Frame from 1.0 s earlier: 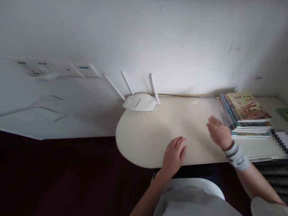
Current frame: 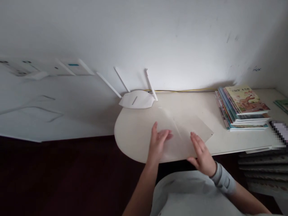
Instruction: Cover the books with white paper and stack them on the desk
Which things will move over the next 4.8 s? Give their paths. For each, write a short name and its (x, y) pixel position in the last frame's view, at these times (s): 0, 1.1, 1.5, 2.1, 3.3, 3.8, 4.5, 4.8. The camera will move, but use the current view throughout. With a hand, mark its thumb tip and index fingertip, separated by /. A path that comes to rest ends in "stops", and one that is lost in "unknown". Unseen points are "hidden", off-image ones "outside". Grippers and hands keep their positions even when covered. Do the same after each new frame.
green picture book: (283, 106) (283, 106) (273, 98) (265, 92) (164, 130) (162, 130) (169, 128) (171, 129)
clear plastic book cover: (181, 135) (182, 124) (182, 124) (175, 126) (184, 129) (188, 129) (193, 125) (196, 125)
left hand: (166, 130)/(155, 123) (193, 148)/(193, 138) (192, 147)/(193, 138) (187, 142)/(186, 129) (153, 138)/(146, 127) (180, 136)/(180, 123) (192, 138)/(195, 133) (196, 139)/(199, 132)

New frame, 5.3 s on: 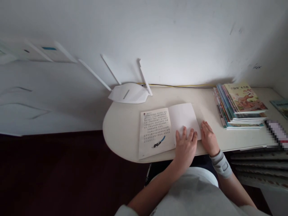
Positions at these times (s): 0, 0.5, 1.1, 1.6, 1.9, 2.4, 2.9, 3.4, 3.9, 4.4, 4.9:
green picture book: (169, 129) (169, 128) (172, 132) (172, 133) (172, 135) (174, 135) (169, 134) (169, 136) (174, 133) (181, 130) (184, 129)
clear plastic book cover: (194, 124) (194, 123) (191, 123) (191, 123) (191, 124) (192, 125) (194, 126) (195, 128) (197, 127) (199, 127) (201, 126)
left hand: (193, 140)/(197, 133) (193, 126)/(193, 119) (186, 112)/(183, 110) (184, 114)/(184, 113) (185, 110)/(183, 112) (185, 108)/(187, 104) (145, 145)/(144, 133) (134, 144)/(129, 133) (141, 140)/(135, 126) (140, 141)/(147, 134) (146, 141)/(151, 133)
right hand: (202, 130)/(200, 122) (199, 130)/(198, 123) (196, 121)/(195, 122) (194, 121)/(192, 117) (193, 118)/(191, 113) (189, 121)/(187, 115) (170, 158)/(164, 137) (170, 161)/(165, 135) unknown

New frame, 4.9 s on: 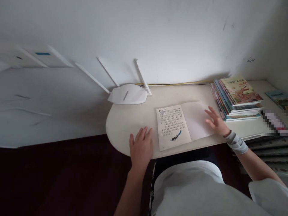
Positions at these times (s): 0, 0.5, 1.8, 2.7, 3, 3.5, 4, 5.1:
green picture book: (185, 124) (179, 125) (202, 119) (201, 119) (200, 119) (200, 115) (198, 118) (192, 119)
clear plastic book cover: (202, 120) (191, 114) (180, 121) (179, 121) (180, 121) (178, 120) (168, 120) (167, 121)
left hand: (150, 137)/(154, 131) (155, 131)/(151, 123) (190, 137)/(185, 125) (196, 139)/(193, 126) (199, 138)/(197, 126) (194, 136)/(193, 124) (195, 139)/(194, 130) (178, 134)/(173, 122)
right hand: (206, 120)/(204, 112) (197, 118)/(188, 114) (194, 124)/(191, 114) (208, 119)/(213, 112) (209, 118)/(212, 113) (212, 116)/(210, 105) (180, 122)/(178, 105) (237, 112)/(236, 106)

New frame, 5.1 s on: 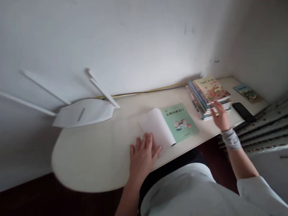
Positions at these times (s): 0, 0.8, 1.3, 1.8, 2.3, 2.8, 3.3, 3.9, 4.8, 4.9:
clear plastic book cover: (144, 135) (149, 132) (142, 135) (143, 134) (147, 133) (150, 133) (151, 133) (141, 138) stops
left hand: (158, 147)/(150, 135) (161, 147)/(152, 136) (153, 151)/(137, 137) (150, 150)/(140, 137) (155, 151)/(149, 138) (153, 134)/(144, 124) (145, 124)/(141, 118) (173, 143)/(170, 130) (166, 146)/(165, 134) (162, 151)/(163, 142)
right hand: (212, 110)/(210, 105) (177, 146)/(169, 133) (165, 155)/(157, 140) (163, 153)/(156, 139) (153, 117)/(150, 108) (157, 117)/(153, 113) (161, 117)/(158, 118) (155, 117)/(151, 111) (161, 119)/(154, 115) (162, 118)/(155, 115)

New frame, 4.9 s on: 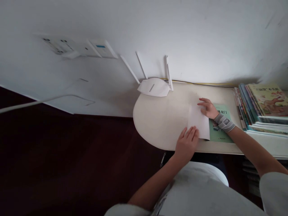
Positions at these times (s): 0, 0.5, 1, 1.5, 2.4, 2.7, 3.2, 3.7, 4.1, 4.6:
green picture book: (211, 123) (209, 122) (208, 122) (206, 123) (207, 121) (204, 119) (202, 117) (197, 125) (201, 124) (200, 121)
clear plastic book cover: (185, 119) (182, 118) (184, 120) (184, 120) (188, 118) (193, 107) (201, 115) (197, 124) (201, 122) (200, 119)
left hand: (196, 138)/(199, 130) (190, 136)/(192, 136) (201, 138)/(204, 130) (197, 139)/(201, 130) (172, 122)/(172, 123) (173, 106)/(190, 104) (212, 114)/(208, 101) (184, 110)/(183, 108) (202, 128)/(206, 116) (181, 106)/(178, 105)
right hand: (202, 109)/(197, 105) (199, 108)/(197, 103) (196, 113)/(194, 103) (193, 118)/(191, 107) (222, 132)/(224, 122) (210, 126)/(209, 116) (234, 114)/(231, 105) (222, 121)/(227, 111) (199, 135)/(202, 120) (220, 111)/(221, 110)

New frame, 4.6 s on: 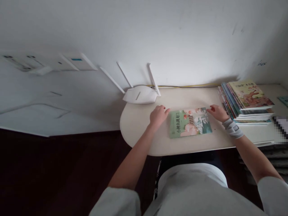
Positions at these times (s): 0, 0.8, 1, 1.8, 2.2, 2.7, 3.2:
left hand: (169, 110)/(167, 110) (170, 109)/(172, 107) (190, 116)/(186, 106) (173, 115)/(166, 110) (171, 113)/(171, 109) (175, 112)/(176, 106) (175, 109)/(175, 113)
right hand: (207, 110)/(209, 109) (203, 107)/(202, 106) (203, 107)/(202, 106) (201, 116)/(202, 108) (203, 112)/(204, 103) (203, 108)/(201, 103) (201, 104)/(203, 110)

